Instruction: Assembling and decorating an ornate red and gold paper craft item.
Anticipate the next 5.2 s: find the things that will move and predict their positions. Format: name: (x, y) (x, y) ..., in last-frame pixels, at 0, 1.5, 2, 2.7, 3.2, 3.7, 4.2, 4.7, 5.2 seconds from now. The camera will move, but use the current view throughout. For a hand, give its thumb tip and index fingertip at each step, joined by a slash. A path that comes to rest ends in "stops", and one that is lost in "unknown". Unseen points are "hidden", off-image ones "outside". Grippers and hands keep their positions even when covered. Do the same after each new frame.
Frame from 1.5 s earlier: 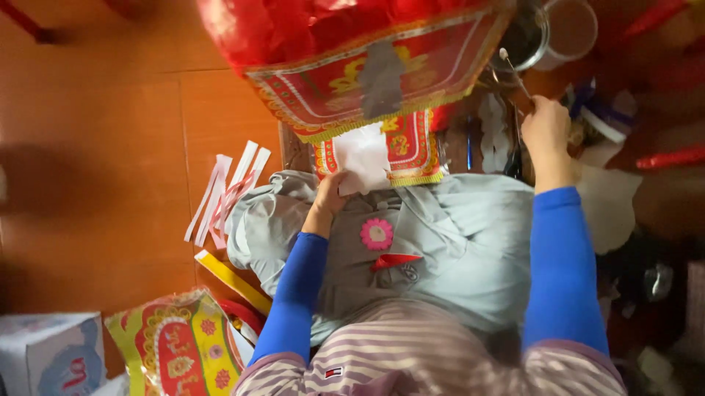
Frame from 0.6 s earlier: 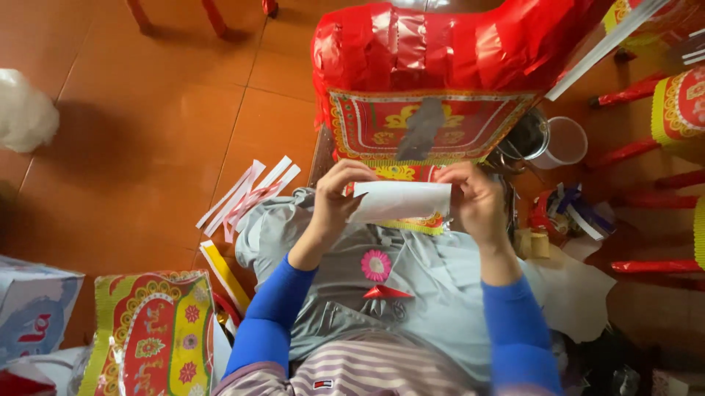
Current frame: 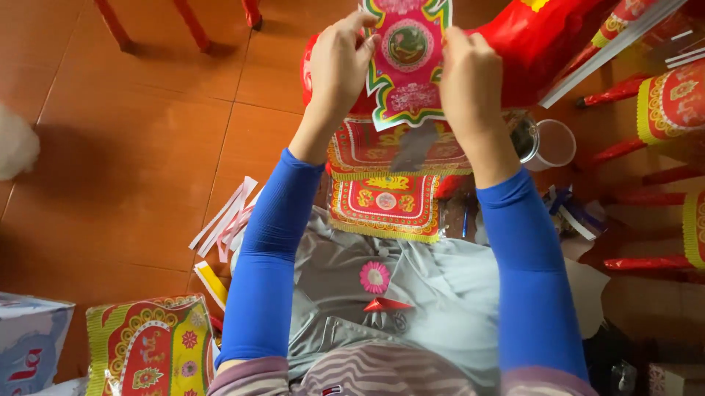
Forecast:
red paper horse figure: (441, 88) (441, 88) (441, 88) (441, 88) (361, 93) (388, 92) (410, 63) (421, 89) (435, 65)
pink and green ornate paper cutout: (408, 53) (405, 73) (401, 72) (398, 77) (299, 49) hidden hidden hidden hidden
left hand: (375, 35)/(369, 20) (400, 123)/(379, 38) (390, 128)/(383, 33) (298, 177)/(300, 169) (405, 228)/(387, 206) (353, 192)/(351, 170) (337, 152)/(335, 133) (346, 188)/(337, 159) (355, 244)/(357, 242)

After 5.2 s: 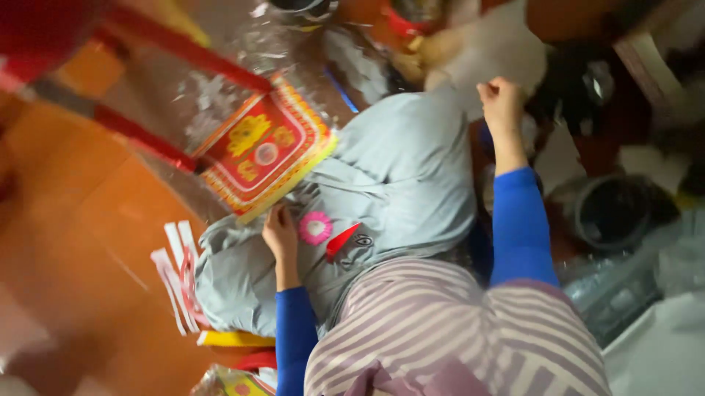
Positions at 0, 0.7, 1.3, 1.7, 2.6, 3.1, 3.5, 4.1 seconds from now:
glue brush with white tip: (325, 2) (325, 2) (325, 2) (325, 2) (325, 2) (325, 2) outside outside
scalloped yellow and red paper panel with white back: (496, 55) (496, 55) (496, 55) (492, 63) (307, 145) (292, 163) (283, 154) (286, 147)
left hand: (286, 208)/(285, 204) (284, 212)/(283, 209) (284, 214)/(283, 211) (283, 214)/(282, 210) (262, 200)/(273, 186) (264, 203)/(263, 191) (259, 202)/(250, 186) (264, 200)/(251, 180)
right hand: (476, 84)/(481, 91) (434, 88)/(434, 84) (441, 94)/(445, 97) (460, 83)/(463, 87) (282, 226)/(269, 207) (323, 70)/(315, 58) (337, 0)/outside (320, 32)/(316, 41)

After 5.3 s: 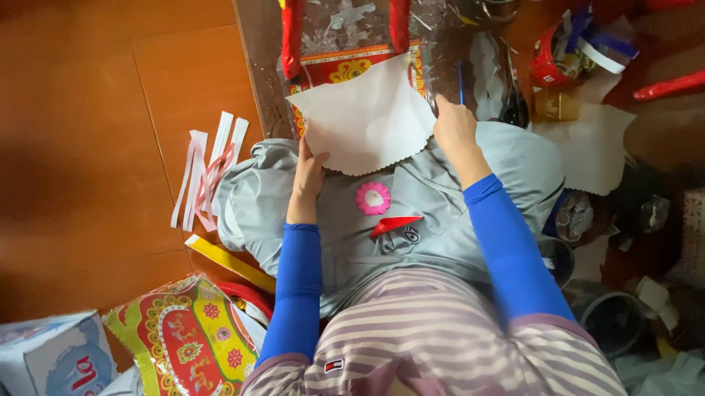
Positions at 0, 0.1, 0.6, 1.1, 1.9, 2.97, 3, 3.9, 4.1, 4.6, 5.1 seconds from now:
glue brush with white tip: (430, 90) (426, 88) (320, 110) (331, 143) (434, 101) outside stops
scalloped yellow and red paper panel with white back: (366, 119) (364, 117) (365, 114) (368, 116) (365, 118) (367, 115) (368, 115) (305, 107) (351, 137) (360, 99) (321, 81)
left hand: (328, 155)/(315, 123) (326, 153)/(313, 124) (315, 144)/(310, 127) (310, 140)/(318, 132) (296, 138)/(315, 129) (328, 150)/(315, 124) (331, 150)/(319, 123) (276, 79)/(287, 46) (248, 69)/(268, 43) (173, 49)/(188, 54) (172, 4)/(190, 19)
right hand: (441, 114)/(436, 105) (439, 115)/(433, 100) (362, 136)/(343, 119) (368, 164)/(356, 156) (465, 120)/(455, 113) (450, 37)/(449, 33) (421, 58)/(420, 54) (341, 159)/(343, 155) (374, 125)/(369, 119) (441, 54)/(438, 55) outside

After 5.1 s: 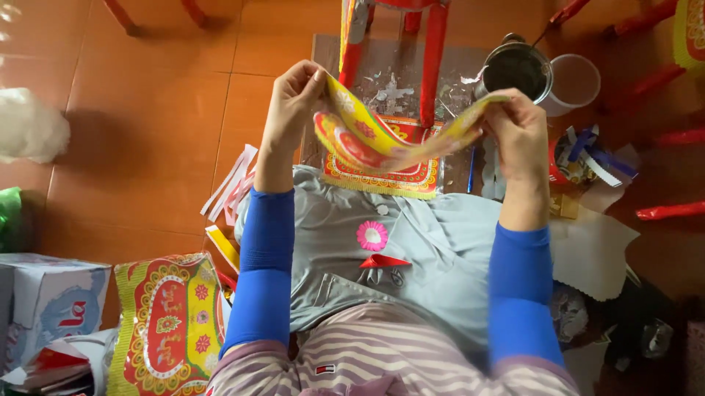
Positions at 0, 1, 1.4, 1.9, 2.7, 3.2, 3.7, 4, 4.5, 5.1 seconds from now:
red paper horse figure: (402, 13) (402, 13) outside (381, 31) (401, 8) (398, 9) (398, 9) (391, 38) (369, 44) (338, 56)
scalloped yellow and red paper panel with white back: (391, 143) (379, 26) (382, 28) (382, 53) (383, 92) (392, 61) (392, 61) (387, 78) (377, 106) (381, 113)
left hand: (322, 75)/(326, 85) outside outside outside outside outside (335, 13)/outside (325, 45)/(336, 20) (323, 116)/(331, 117) (337, 139)/(332, 129)
right hand: (490, 103)/(485, 103) outside outside outside outside outside (501, 11)/outside (452, 45)/(437, 31) (436, 113)/(433, 97) (412, 128)/(420, 115)

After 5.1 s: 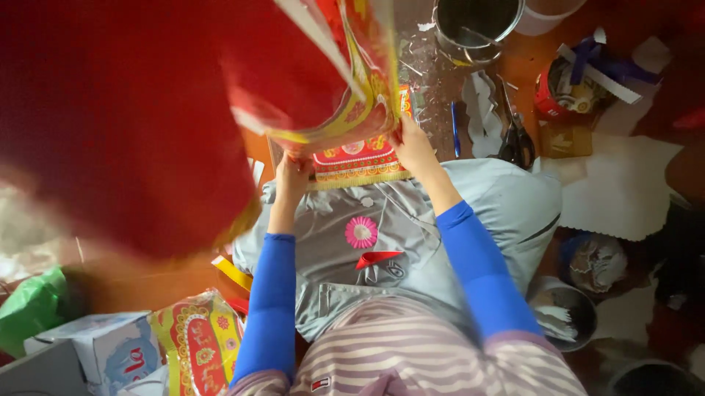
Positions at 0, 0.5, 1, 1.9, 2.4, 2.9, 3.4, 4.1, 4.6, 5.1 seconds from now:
red paper horse figure: (275, 77) (275, 72) (281, 71) (401, 58) (347, 47) (338, 48) (352, 48) (356, 36) (372, 30) (394, 37)
pink and green ornate paper cutout: hidden hidden hidden (289, 1) outside outside outside outside outside outside
glue brush with white tip: (487, 41) (487, 41) (487, 41) (475, 63) (471, 70) (578, 83) (561, 87) (528, 88) (561, 43) (526, 63)
scalloped yellow and red paper panel with white back: (347, 121) (353, 121) (355, 120) (321, 115) (303, 142) (242, 166) (253, 165) (267, 145) (293, 165) (303, 180)
left hand: (309, 160)/(302, 150) (315, 158)/(307, 149) (316, 157)/(304, 140) (325, 170)/(304, 144) (305, 198)/(305, 171) (298, 243)/(329, 131) (307, 220)/(339, 129) (344, 205)/(357, 124) (377, 187)/(378, 111) (404, 170)/(403, 116)
right hand: (387, 132)/(391, 114) (411, 109)/(415, 86) (410, 110)/(413, 85) (473, 67)/(485, 46) (478, 67)/(469, 72) (601, 120)/(598, 112) (623, 139)/(632, 122) (565, 98)/(568, 96) outside unknown

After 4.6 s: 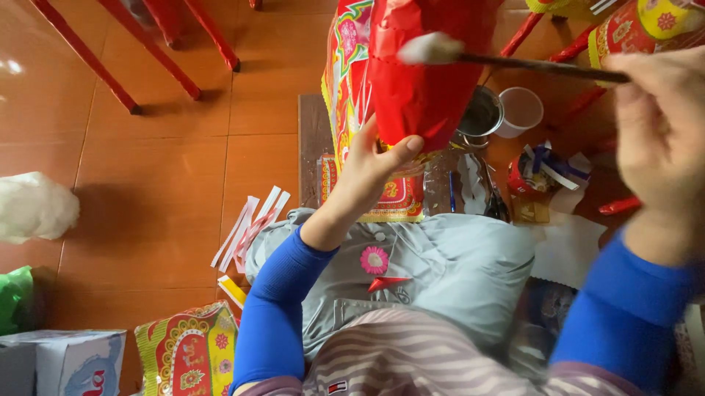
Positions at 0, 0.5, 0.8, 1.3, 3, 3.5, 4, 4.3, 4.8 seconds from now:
red paper horse figure: (405, 77) (418, 84) (421, 81) (418, 77) (419, 77) (421, 80) (405, 77) (391, 78) (385, 88)
pink and green ornate paper cutout: (350, 33) (355, 36) (358, 33) (356, 29) (357, 34) (365, 39) (351, 36) (339, 61) hidden
glue brush with white tip: (518, 64) (502, 72) (492, 76) (529, 65) (524, 139) (418, 128) (451, 152) (459, 158) (418, 174)
scalloped yellow and red paper panel with white back: (350, 137) (352, 152) (353, 153) (351, 147) (349, 143) (355, 148) hidden hidden hidden
left hand: (415, 139)/(413, 109) (432, 133)/(428, 113) (435, 130)/(433, 108) (430, 131)/(428, 103) (387, 121)/(419, 95) (396, 129)/(424, 118) (375, 125)/(410, 103) (356, 138)/(385, 119) (348, 144)/(379, 123)

